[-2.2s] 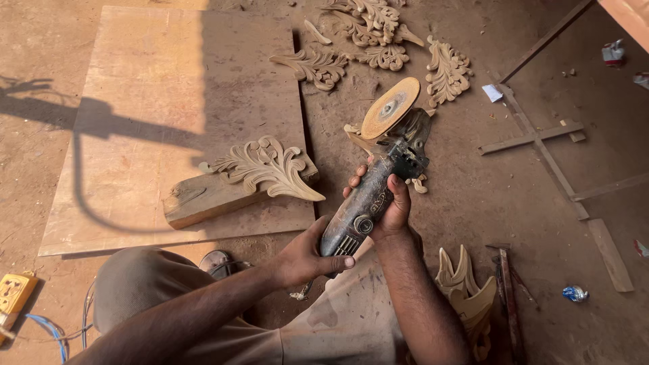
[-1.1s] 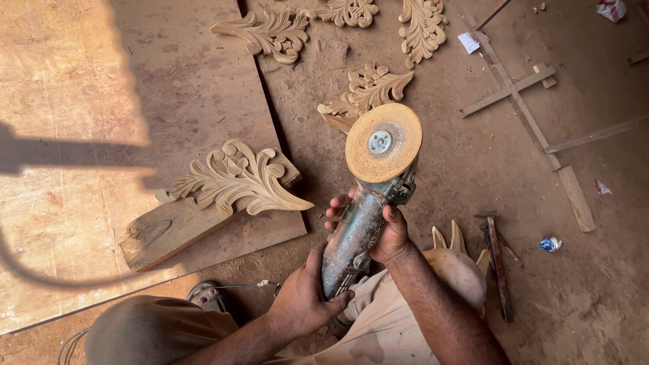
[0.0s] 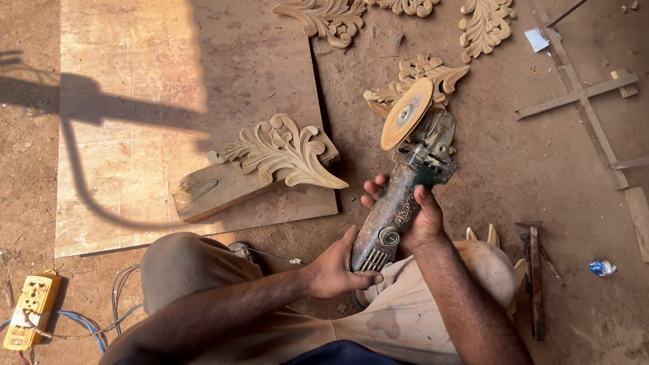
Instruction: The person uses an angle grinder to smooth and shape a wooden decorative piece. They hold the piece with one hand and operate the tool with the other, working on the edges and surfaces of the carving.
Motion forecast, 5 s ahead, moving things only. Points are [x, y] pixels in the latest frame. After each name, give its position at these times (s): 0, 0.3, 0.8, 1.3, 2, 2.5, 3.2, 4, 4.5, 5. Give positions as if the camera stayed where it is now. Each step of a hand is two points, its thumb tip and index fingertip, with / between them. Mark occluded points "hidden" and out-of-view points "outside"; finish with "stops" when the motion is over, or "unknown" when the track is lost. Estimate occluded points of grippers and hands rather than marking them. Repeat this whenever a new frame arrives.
angle grinder with sanding disc: [404, 193] [408, 197] [404, 194] [408, 194] [437, 182] [432, 174] [432, 176] [429, 167] [448, 162] [482, 159]
carved wooden leaf ornament: [282, 153] [282, 153] [282, 153] [282, 153] [282, 153] [282, 153] [282, 153] [282, 153] [282, 153] [265, 135]
left hand: [379, 281]/[367, 245] [379, 284]/[372, 234] [382, 281]/[372, 232] [382, 282]/[373, 231] [371, 265]/[371, 208] [361, 249]/[366, 207] [365, 260]/[380, 214] [370, 246]/[382, 205] [344, 216]/[351, 184] [259, 175]/[252, 138]
right hand: [421, 185]/[387, 168] [432, 196]/[400, 168] [420, 185]/[387, 169] [426, 188]/[395, 175] [471, 164]/[442, 144] [454, 160]/[437, 141] [454, 157]/[433, 147] [454, 149]/[433, 141] [473, 146]/[452, 137] [508, 147]/[486, 137]

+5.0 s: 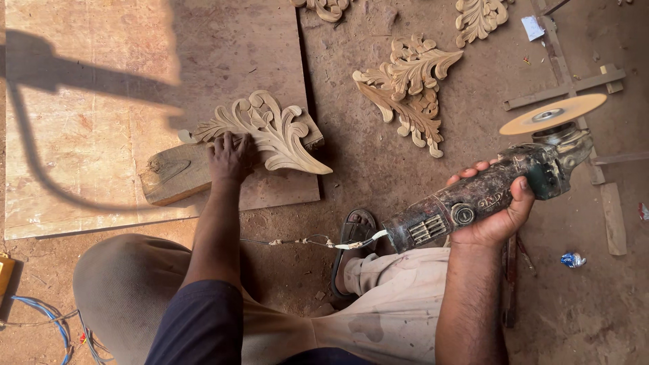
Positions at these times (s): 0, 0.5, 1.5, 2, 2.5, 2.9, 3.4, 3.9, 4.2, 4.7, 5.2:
angle grinder with sanding disc: [492, 188] [470, 186] [453, 187] [439, 185] [439, 179] [434, 176] [429, 175] [434, 174] [431, 176] [434, 176] [422, 179]
carved wooden leaf ornament: [262, 132] [239, 110] [232, 53] [217, 58] [244, 100] [225, 126] [231, 131] [229, 114] [217, 111] [205, 132] [224, 136]
left hand: [253, 173]/[248, 134] [220, 110]/[214, 112] [154, 74]/[172, 91] [163, 87]/[189, 100] [212, 126]/[229, 128] [210, 124]/[218, 129] [207, 119]/[204, 118] [219, 119]/[202, 118] [212, 128]/[204, 120] [230, 127]/[146, 77] [217, 120]/[196, 92]
right hand: [522, 180]/[498, 163] [498, 177]/[475, 162] [477, 178]/[456, 162] [465, 174]/[443, 157] [466, 165]/[440, 154] [460, 162]/[437, 149] [455, 160]/[432, 149] [460, 161]/[436, 150] [456, 162]/[434, 151] [460, 163]/[438, 150] [447, 163]/[429, 153]

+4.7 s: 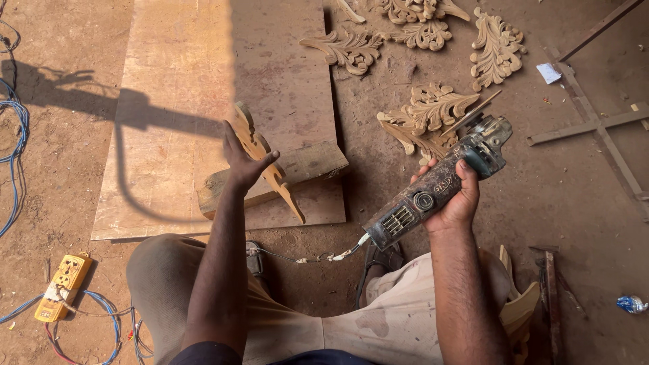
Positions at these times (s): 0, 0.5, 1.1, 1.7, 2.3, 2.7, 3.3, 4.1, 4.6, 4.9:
angle grinder with sanding disc: [443, 178] [434, 183] [396, 191] [363, 201] [369, 200] [368, 204] [381, 199] [393, 186] [396, 178] [397, 174]
carved wooden leaf ornament: [261, 157] [275, 161] [279, 145] [290, 146] [304, 147] [304, 149] [280, 143] [265, 158] [263, 184] [266, 184]
left hand: [279, 152]/[224, 117] [269, 147]/[256, 128] [288, 145]/[284, 141] [299, 153]/[297, 147] [292, 155]/[301, 144] [292, 157]/[305, 147] [269, 148]/[262, 143] [217, 158]/[218, 159] [237, 203]/[214, 210] [273, 224]/[261, 194]
right hand: [463, 163]/[447, 156] [453, 165]/[441, 161] [378, 194]/[387, 179] [345, 208]/[370, 180] [352, 207]/[368, 180] [353, 206]/[361, 183] [367, 197]/[372, 182] [389, 174]/[391, 166] [396, 165]/[398, 159] [398, 160]/[399, 156]

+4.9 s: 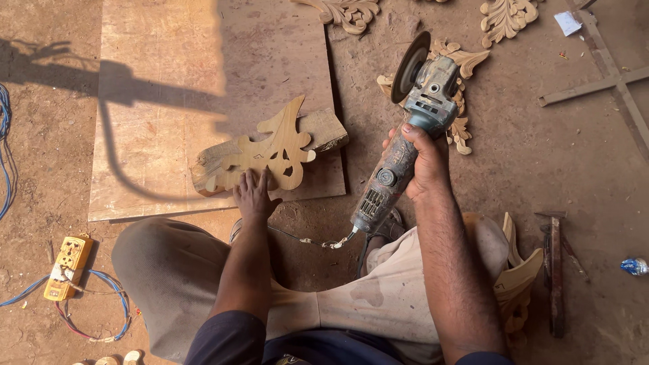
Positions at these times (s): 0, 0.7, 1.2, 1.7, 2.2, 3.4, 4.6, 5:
angle grinder with sanding disc: [406, 145] [405, 149] [380, 169] [366, 170] [364, 177] [371, 171] [377, 161] [369, 162]
carved wooden leaf ornament: [266, 157] [254, 111] [270, 127] [278, 136] [277, 133] [260, 126] [268, 128] [287, 115]
left hand: [276, 199]/[261, 169] [248, 113]/[234, 112] [268, 133]/[264, 132] [283, 144]/[281, 138] [281, 138]/[278, 137] [259, 125]/[246, 123] [258, 93]/[247, 86] [274, 63]/[260, 69]
right hand: [407, 130]/[408, 124] [400, 137]/[407, 127] [364, 166]/[387, 145] [350, 174]/[380, 149] [348, 175]/[368, 154] [355, 164]/[361, 154] [360, 155]/[367, 139] [354, 157]/[375, 141]

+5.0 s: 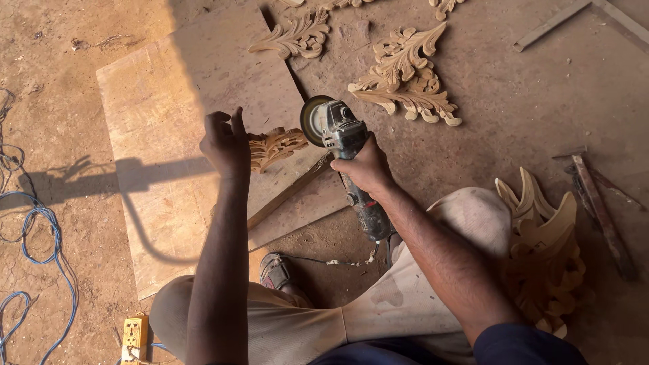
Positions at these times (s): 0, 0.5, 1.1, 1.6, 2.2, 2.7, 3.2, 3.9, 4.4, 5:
angle grinder with sanding disc: [352, 165] [347, 169] [353, 164] [342, 160] [338, 157] [345, 153] [336, 154] [341, 153] [335, 157] [344, 158]
carved wooden leaf ornament: [264, 148] [265, 137] [256, 130] [264, 127] [260, 123] [253, 117] [264, 116] [262, 120] [259, 120] [259, 114]
left hand: [238, 109]/[227, 119] [260, 105]/[250, 115] [238, 102]/[227, 116] [259, 100]/[250, 113] [254, 98]/[241, 110] [232, 91]/[225, 108] [247, 85]/[240, 99] [264, 93]/[256, 104] [288, 99]/[281, 102] [260, 89]/[251, 101]
right hand: [335, 165]/[352, 144] [332, 173]/[350, 147] [333, 166]/[338, 149] [328, 168]/[347, 141] [324, 166]/[344, 138] [329, 161]/[347, 135] [325, 166]/[344, 134] [327, 161]/[348, 129] [325, 167]/[344, 132] [327, 164]/[346, 137]

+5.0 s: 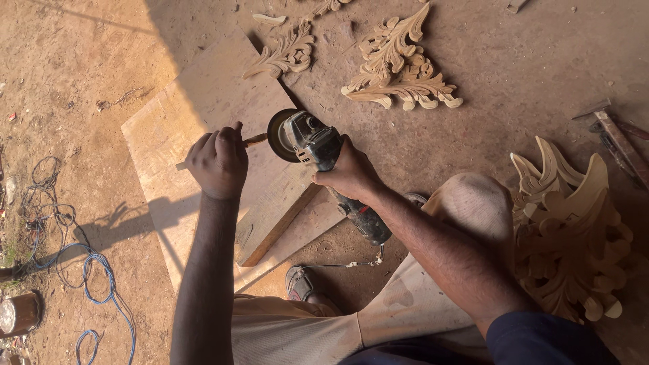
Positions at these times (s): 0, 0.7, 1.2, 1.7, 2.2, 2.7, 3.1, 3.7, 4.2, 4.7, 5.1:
angle grinder with sanding disc: [335, 170] [349, 165] [352, 166] [353, 168] [353, 168] [345, 172] [344, 168] [360, 159] [376, 162] [356, 160] [347, 172]
carved wooden leaf ornament: [241, 145] [229, 177] [228, 184] [227, 178] [235, 212] [252, 201] [250, 195] [276, 204] [300, 198] [226, 153] [201, 156]
left hand: [239, 121]/[231, 134] [137, 186]/[138, 193] [180, 175]/[163, 188] [211, 186]/[191, 187] [233, 195]/[227, 194] [248, 208]/[232, 208] [244, 214]/[237, 211] [306, 222]/[292, 211] [293, 167]/[264, 168] [194, 132]/[169, 141] [190, 149]/[157, 165]
right hand: [318, 179]/[333, 150] [330, 169]/[332, 148] [334, 169]/[336, 151] [336, 171]/[339, 153] [335, 173]/[337, 150] [326, 177]/[329, 158] [326, 172]/[328, 147] [342, 159]/[348, 136] [359, 167]/[363, 143] [344, 155]/[347, 148] [330, 174]/[332, 159]

